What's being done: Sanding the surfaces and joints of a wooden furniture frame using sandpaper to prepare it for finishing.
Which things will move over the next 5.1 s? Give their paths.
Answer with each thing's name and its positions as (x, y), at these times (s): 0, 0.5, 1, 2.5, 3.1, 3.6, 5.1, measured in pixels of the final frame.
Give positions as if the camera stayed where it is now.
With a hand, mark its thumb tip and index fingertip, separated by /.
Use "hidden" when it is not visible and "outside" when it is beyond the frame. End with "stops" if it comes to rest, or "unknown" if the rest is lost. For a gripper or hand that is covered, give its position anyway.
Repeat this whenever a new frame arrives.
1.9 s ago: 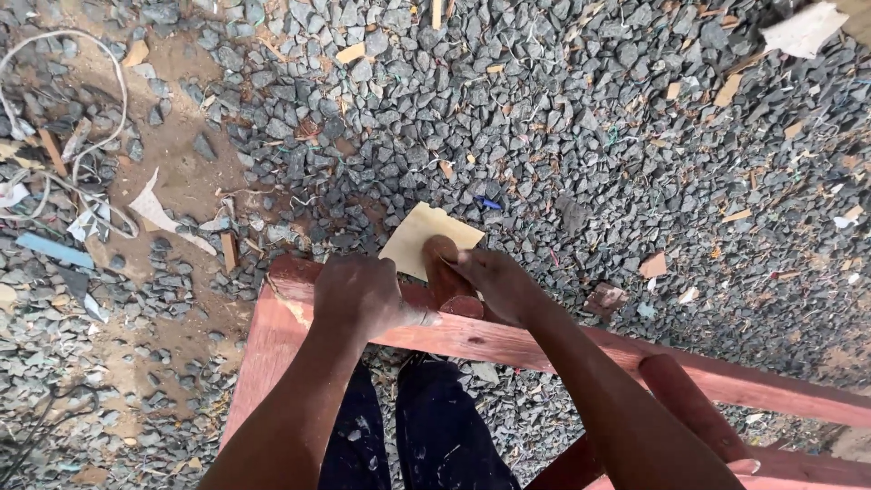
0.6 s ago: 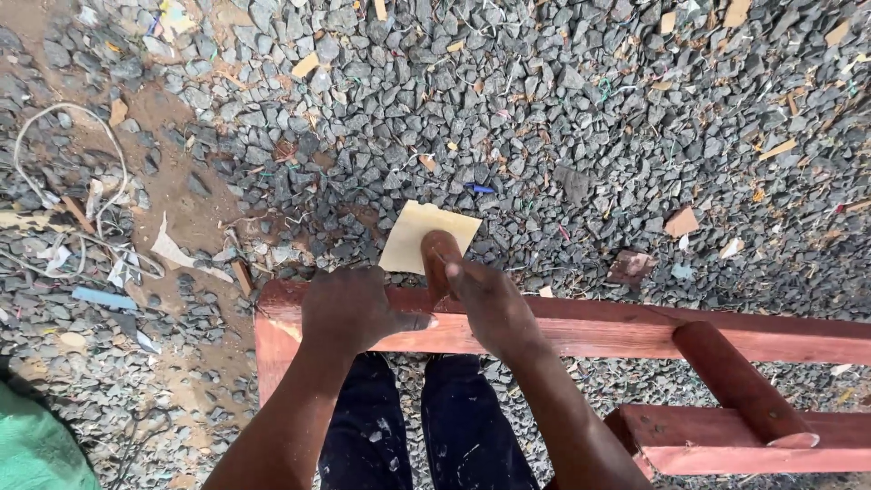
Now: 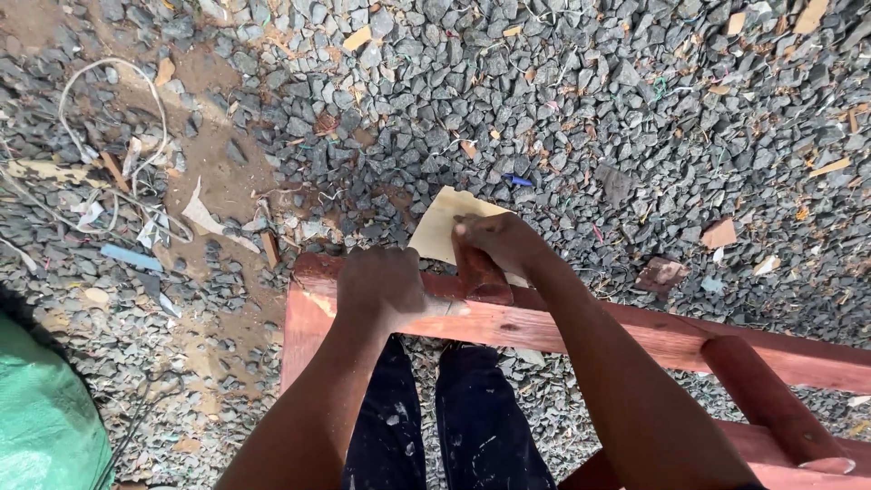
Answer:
folded dark sandpaper: (467, 222) (454, 245) (460, 268) (488, 247) (450, 234) (461, 247) (464, 229)
left hand: (429, 285)/(405, 278) (411, 283)/(407, 284) (412, 291)/(409, 290) (437, 307)/(422, 286) (454, 314)/(420, 280) (428, 296)/(421, 275) (437, 295)/(421, 278)
right hand: (460, 229)/(459, 225) (446, 260)/(442, 259) (464, 274)/(455, 272) (482, 235)/(476, 229) (455, 259)/(450, 260) (459, 265)/(452, 273) (462, 249)/(460, 243)

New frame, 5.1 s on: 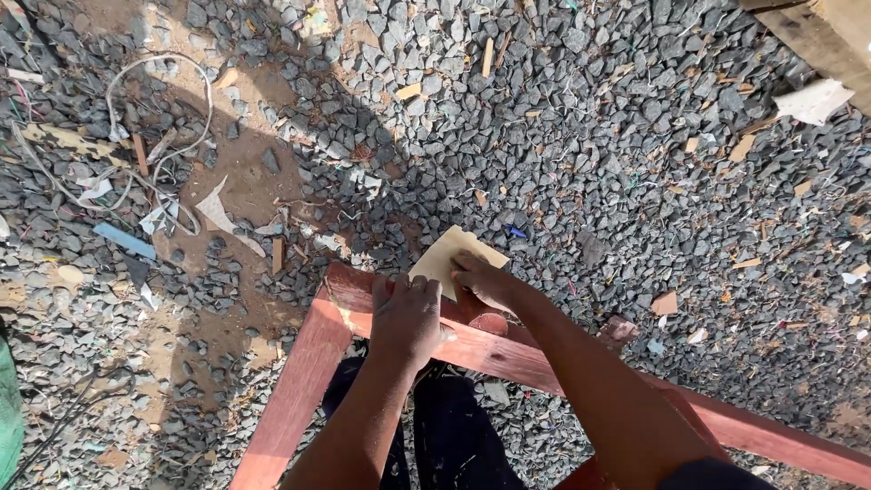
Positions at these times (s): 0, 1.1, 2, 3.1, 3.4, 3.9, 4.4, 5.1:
folded dark sandpaper: (464, 264) (505, 305) (537, 338) (534, 316) (529, 316) (500, 309) (500, 306) (523, 318)
right hand: (461, 281)/(458, 275) (511, 285)/(497, 282) (537, 331)/(552, 306) (513, 315)/(552, 284) (501, 331)/(534, 293) (486, 330)/(515, 295) (482, 323)/(514, 289) (511, 339)/(534, 300)

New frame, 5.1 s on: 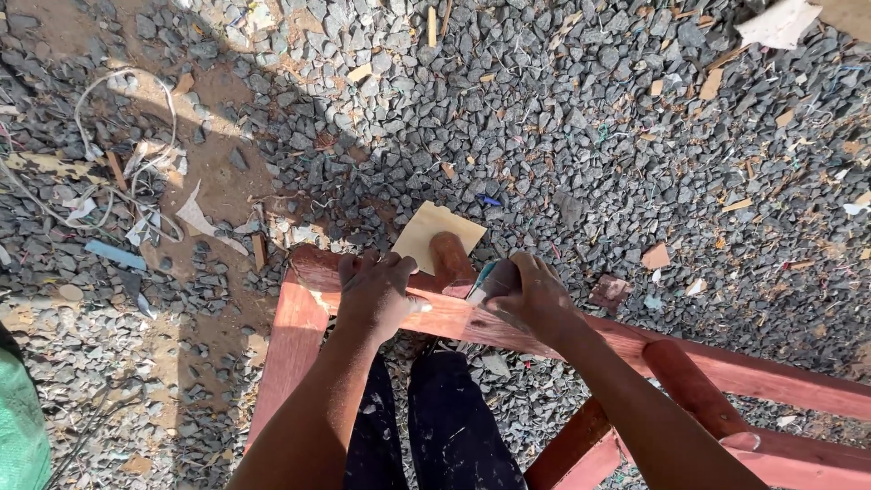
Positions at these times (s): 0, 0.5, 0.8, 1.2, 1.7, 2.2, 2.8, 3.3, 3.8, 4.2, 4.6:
folded dark sandpaper: (495, 280) (492, 296) (465, 281) (382, 286) (382, 280) (374, 284) (314, 267) (324, 282) (286, 250) (266, 257) (269, 260)
left hand: (418, 297)/(410, 276) (413, 303)/(421, 290) (319, 283)/(286, 247) (336, 280)/(291, 266) (341, 294)/(286, 264) (351, 292)/(288, 265) (348, 292)/(287, 262) (347, 290)/(296, 264) (347, 287)/(298, 266) (342, 282)/(289, 263) (340, 290)/(287, 264)
right hand: (485, 302)/(505, 262) (493, 306)/(500, 276) (472, 299)/(475, 271) (394, 325)/(384, 290) (373, 291)/(382, 278) (344, 293)/(370, 268) (294, 270)/(320, 267) (301, 286)/(321, 281) (281, 256)/(290, 253) (252, 268)/(274, 250) (260, 267)/(284, 253)

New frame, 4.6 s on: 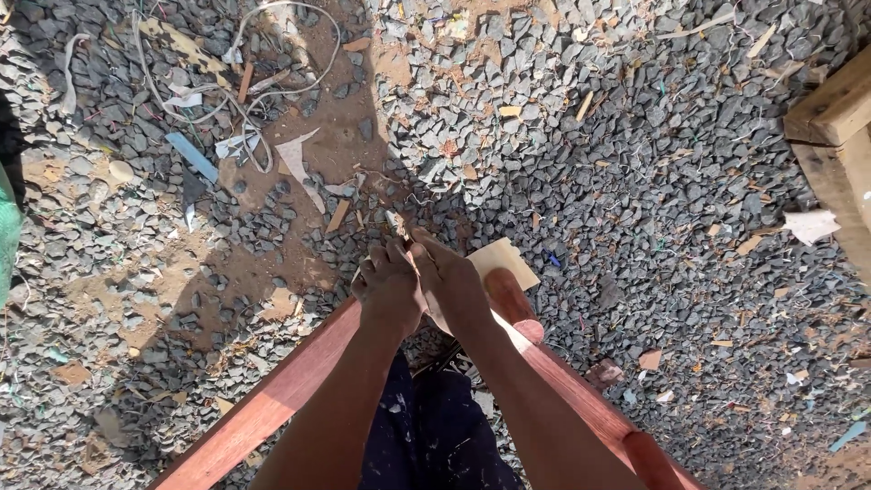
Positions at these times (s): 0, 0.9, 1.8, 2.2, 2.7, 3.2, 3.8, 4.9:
folded dark sandpaper: (421, 242) (486, 298) (446, 261) (448, 272) (454, 268) (478, 281) (495, 284) (487, 279)
right hand: (424, 248)/(425, 240) (474, 295)/(469, 293) (436, 257)/(435, 253) (435, 265)/(435, 259) (445, 261)/(440, 262) (466, 273)/(460, 275) (495, 283)/(486, 287) (453, 291)/(465, 267)

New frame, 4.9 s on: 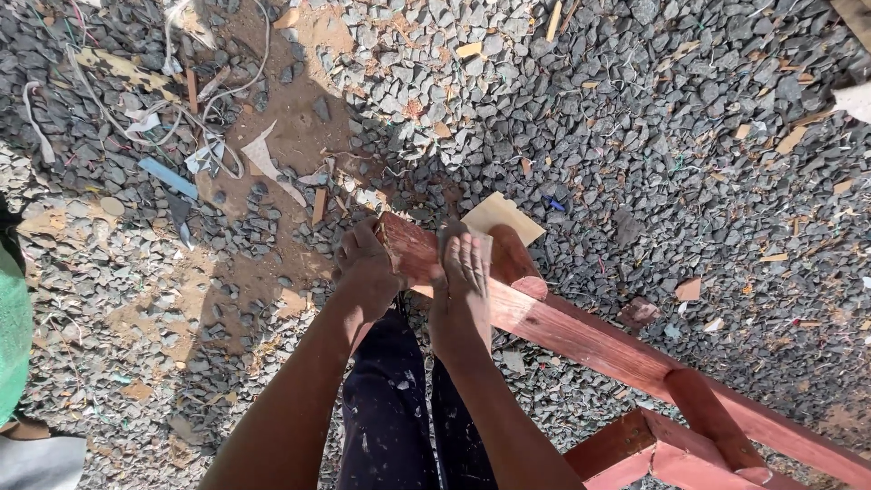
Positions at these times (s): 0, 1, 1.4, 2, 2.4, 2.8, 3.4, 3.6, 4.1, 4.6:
folded dark sandpaper: (465, 249) (468, 258) (473, 267) (474, 265) (470, 254) (470, 252) (471, 249) (478, 263) (397, 231) (435, 246)
left hand: (411, 280)/(376, 231) (420, 279)/(377, 225) (425, 281)/(378, 229) (428, 282)/(378, 229) (431, 280)/(382, 229) (430, 279)/(382, 227) (430, 282)/(381, 229) (427, 278)/(378, 228) (404, 263)/(375, 230) (425, 278)/(380, 227)
right hand: (429, 270)/(442, 240) (457, 257)/(460, 259) (470, 266)/(465, 280) (474, 266)/(465, 273) (462, 257)/(460, 257) (466, 255)/(464, 256) (464, 249)/(459, 259) (460, 254)/(452, 260) (410, 233)/(409, 247) (423, 259)/(433, 245)

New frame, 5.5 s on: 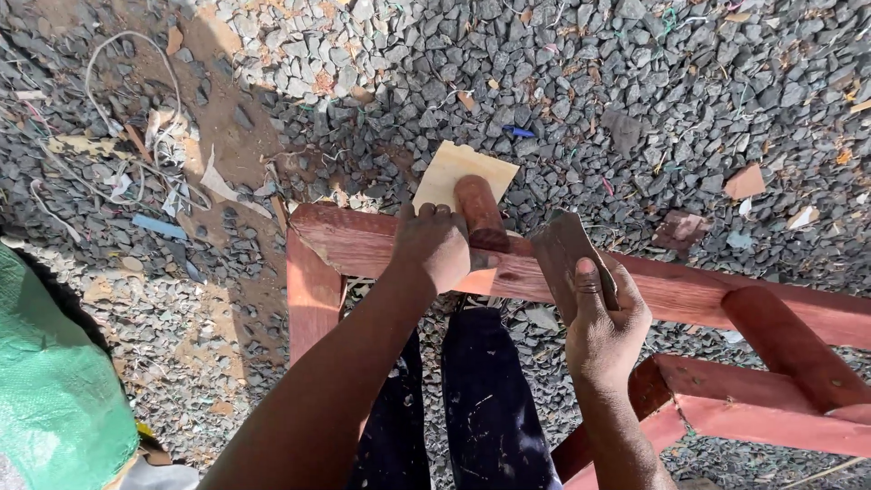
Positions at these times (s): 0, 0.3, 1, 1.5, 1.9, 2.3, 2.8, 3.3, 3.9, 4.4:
folded dark sandpaper: (572, 261) (578, 246) (525, 248) (401, 230) (393, 228) (414, 210) (412, 221) stops
left hand: (470, 251)/(454, 230) (467, 262)/(456, 237) (459, 265)/(458, 240) (400, 257)/(366, 215) (382, 250)/(375, 219) (374, 246)/(379, 217) (370, 248)/(373, 211) (373, 248)/(375, 209) (370, 246)/(378, 211) (378, 250)/(377, 218)
right hand: (589, 263)/(585, 248) (585, 271)/(579, 236) (541, 264)/(516, 233) (405, 247)/(406, 233) (394, 241)/(405, 233) (413, 228)/(426, 221) (418, 231)/(430, 232) (410, 234)/(421, 233) (399, 234)/(409, 227) (403, 236)/(411, 229)

